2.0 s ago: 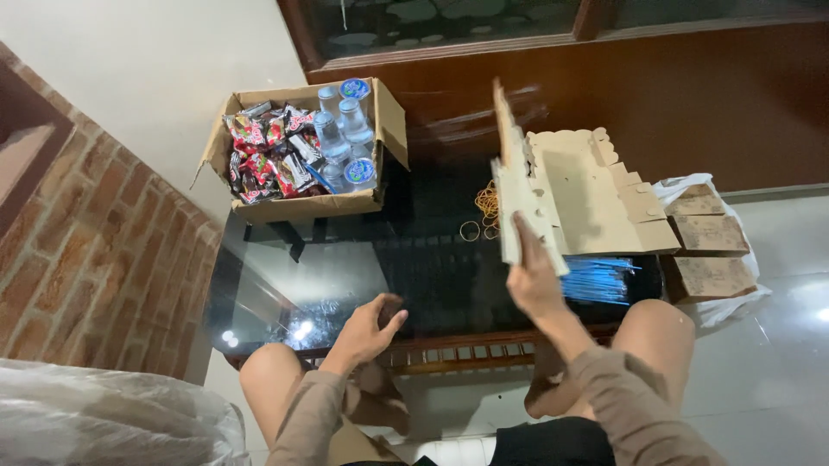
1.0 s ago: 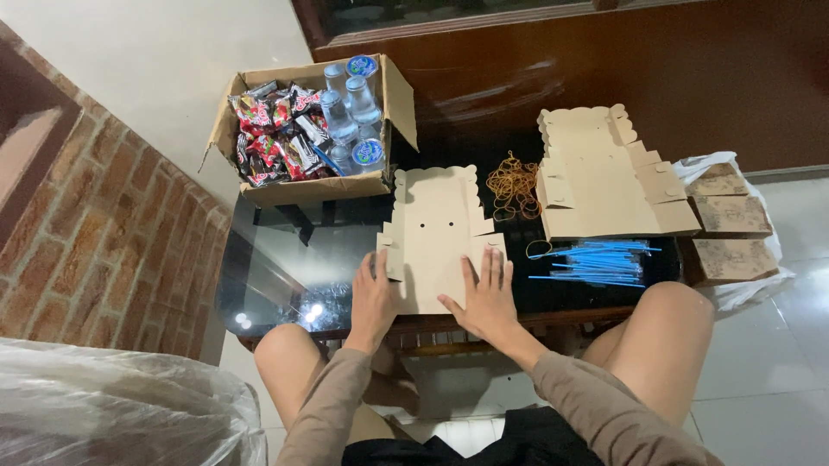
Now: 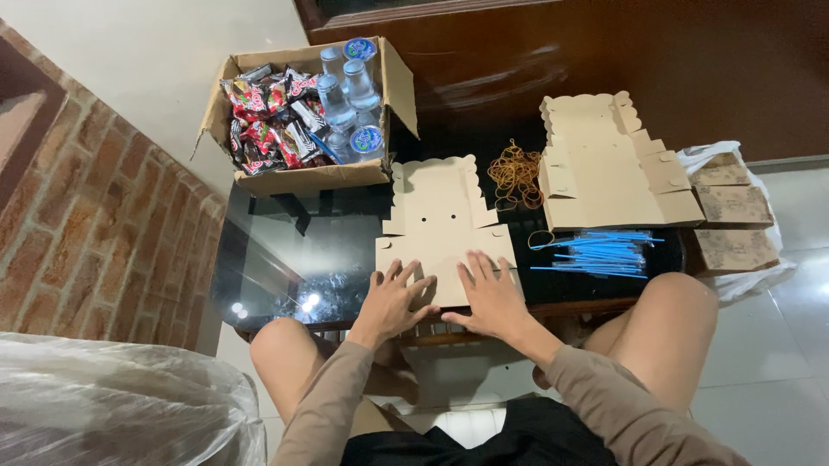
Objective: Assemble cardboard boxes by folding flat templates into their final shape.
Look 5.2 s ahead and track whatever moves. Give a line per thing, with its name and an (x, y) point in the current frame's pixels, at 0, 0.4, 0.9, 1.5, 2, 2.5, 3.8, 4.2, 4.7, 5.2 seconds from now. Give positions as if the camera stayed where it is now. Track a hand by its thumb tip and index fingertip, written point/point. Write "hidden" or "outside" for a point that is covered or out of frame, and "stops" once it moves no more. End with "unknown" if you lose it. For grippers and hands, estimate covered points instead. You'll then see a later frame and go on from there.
left hand: (431, 308)/(434, 279) (417, 284)/(411, 283) (397, 278)/(391, 248) (399, 276)/(405, 266) (458, 305)/(453, 269) (423, 286)/(405, 261) (393, 256)/(379, 238) (407, 276)/(405, 250) (421, 275)/(422, 264) (463, 281)/(478, 244)
right hand: (442, 318)/(460, 267) (471, 286)/(468, 271) (471, 265)/(481, 233) (455, 277)/(475, 244) (457, 277)/(478, 243) (455, 281)/(477, 247) (493, 245)/(502, 227) (492, 249)/(490, 228) (471, 258)/(485, 232) (474, 263)/(481, 233)

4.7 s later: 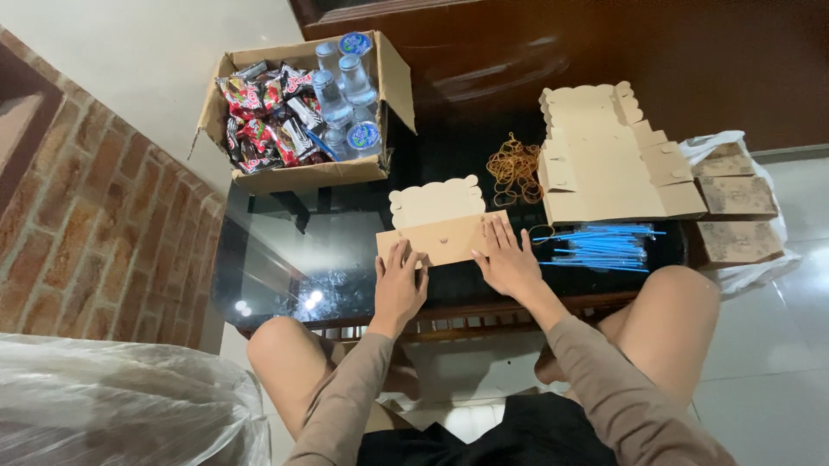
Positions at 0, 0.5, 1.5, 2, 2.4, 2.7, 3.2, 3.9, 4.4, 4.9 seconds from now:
left hand: (424, 270)/(425, 259) (466, 276)/(481, 238) (395, 264)/(386, 219) (393, 277)/(396, 278) (418, 294)/(415, 275) (417, 261)/(412, 246) (428, 219)/(420, 164) (417, 212)/(402, 179) (409, 211)/(409, 176) (382, 204)/(397, 159)
right hand: (474, 252)/(487, 225) (476, 257)/(483, 227) (478, 248)/(483, 220) (491, 266)/(485, 266) (467, 294)/(466, 269) (463, 258)/(462, 244) (436, 220)/(424, 160) (427, 207)/(449, 169) (434, 213)/(451, 174) (437, 220)/(443, 157)

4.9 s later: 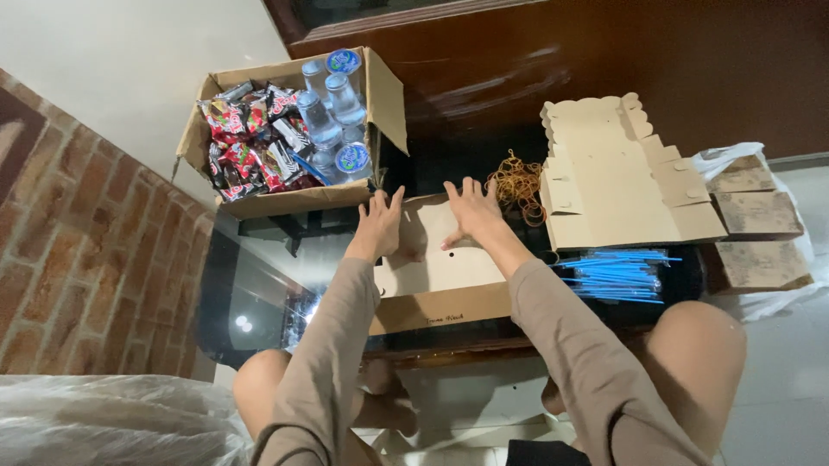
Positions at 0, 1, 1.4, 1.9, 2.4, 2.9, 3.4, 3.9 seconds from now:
left hand: (384, 235)/(399, 187) (402, 270)/(414, 258) (408, 272)/(415, 266) (407, 274)/(412, 266) (432, 288)/(416, 266) (427, 283)/(415, 268) (423, 282)/(413, 262) (423, 268)/(408, 256)
right hand: (443, 250)/(448, 182) (446, 264)/(453, 240) (466, 252)/(456, 246) (458, 270)/(457, 256) (450, 272)/(456, 249) (448, 269)/(465, 235) (457, 248)/(481, 218) (449, 267)/(465, 237)

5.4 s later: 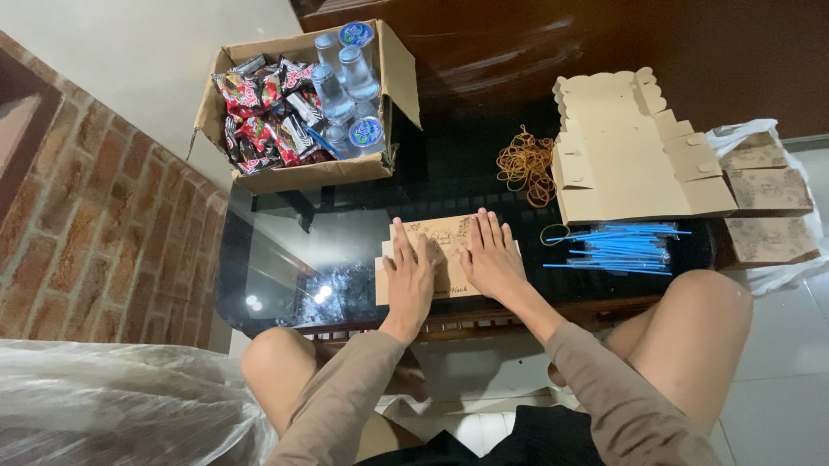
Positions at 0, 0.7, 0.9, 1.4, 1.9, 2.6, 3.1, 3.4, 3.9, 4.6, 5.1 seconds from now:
brown cardboard box template: (446, 258) (450, 259) (451, 259) (449, 258) (449, 259) (449, 258) (451, 240) (451, 241) (451, 228) (443, 219) (440, 218)
left hand: (434, 263)/(422, 237) (428, 265)/(438, 236) (432, 264)/(436, 236) (448, 262)/(413, 229) (446, 275)/(401, 222) (412, 224)/(393, 215) (428, 255)/(415, 228) (426, 300)/(425, 247) (465, 288)/(461, 258) (472, 277)/(463, 244) (459, 267)/(454, 241)
right hand: (463, 253)/(472, 221) (450, 264)/(443, 233) (452, 267)/(465, 228) (454, 277)/(474, 225) (479, 269)/(475, 226) (475, 249)/(493, 186) (471, 241)/(481, 210) (470, 269)/(480, 256) (465, 270)/(476, 232) (503, 222)/(528, 220) (485, 227)/(480, 233)

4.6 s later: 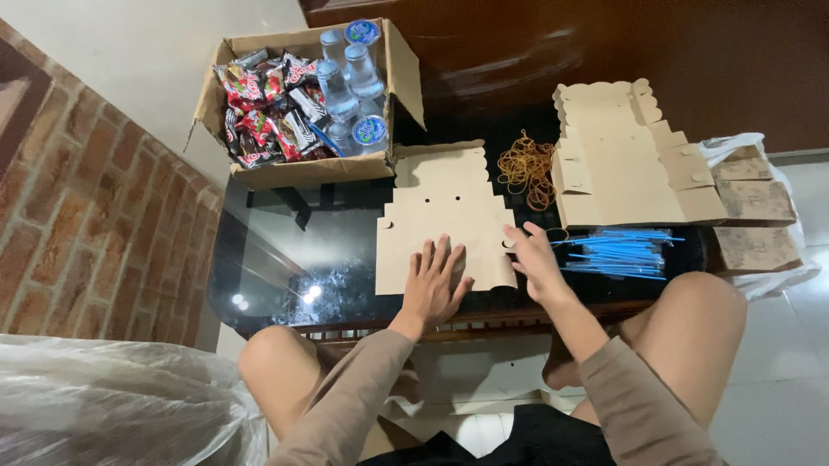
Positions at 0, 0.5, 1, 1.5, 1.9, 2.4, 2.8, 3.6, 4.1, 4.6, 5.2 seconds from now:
brown cardboard box template: (443, 220) (440, 220) (437, 218) (436, 219) (437, 218) (439, 220) (440, 220) (443, 245) stops
left hand: (470, 279)/(462, 246) (458, 268)/(453, 243) (454, 268)/(456, 245) (456, 274)/(456, 246) (457, 271)/(457, 244) (458, 274)/(459, 249) (455, 276)/(458, 249) (472, 293)/(466, 259) stops
right hand: (503, 225)/(526, 224) (486, 230)/(479, 235) (470, 296)/(468, 259) (460, 246)/(471, 221) (462, 293)/(473, 261) (470, 295)/(479, 264) (464, 248)/(469, 221) (477, 260)/(502, 228) (456, 259)/(466, 237) (458, 240)/(470, 214) (471, 257)/(474, 235)

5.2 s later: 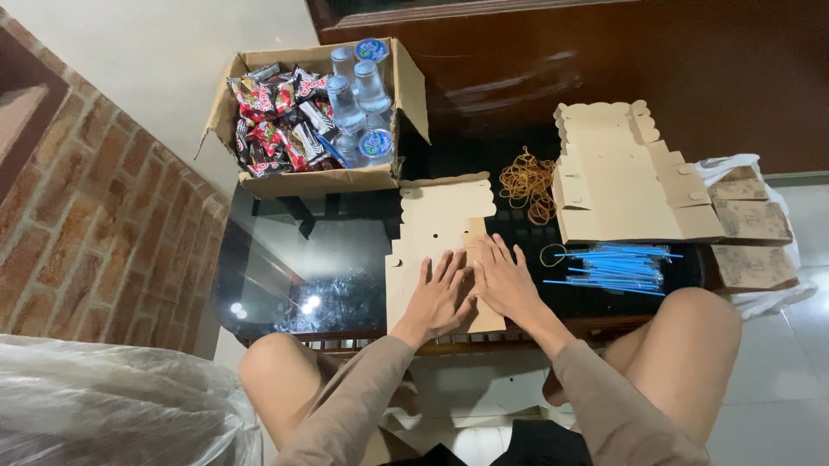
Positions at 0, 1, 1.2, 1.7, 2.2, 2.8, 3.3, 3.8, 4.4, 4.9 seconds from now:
brown cardboard box template: (447, 255) (444, 252) (441, 252) (443, 252) (448, 255) (455, 257) (460, 259) (459, 258) (463, 242) (458, 241)
left hand: (475, 299)/(470, 271) (477, 299)/(474, 268) (477, 300)/(472, 267) (477, 302)/(473, 268) (474, 304)/(474, 267) (441, 275)/(447, 247) (442, 285)/(446, 247) (447, 286)/(451, 249) (427, 276)/(420, 256) (401, 276)/(389, 272)
right hand: (475, 265)/(478, 244) (463, 225)/(470, 198) (458, 210)/(466, 184) (453, 213)/(473, 195) (478, 319)/(487, 277) (418, 377)/(422, 320) (474, 294)/(501, 264) (463, 253)/(481, 216) (449, 294)/(461, 258) (448, 291)/(458, 256)

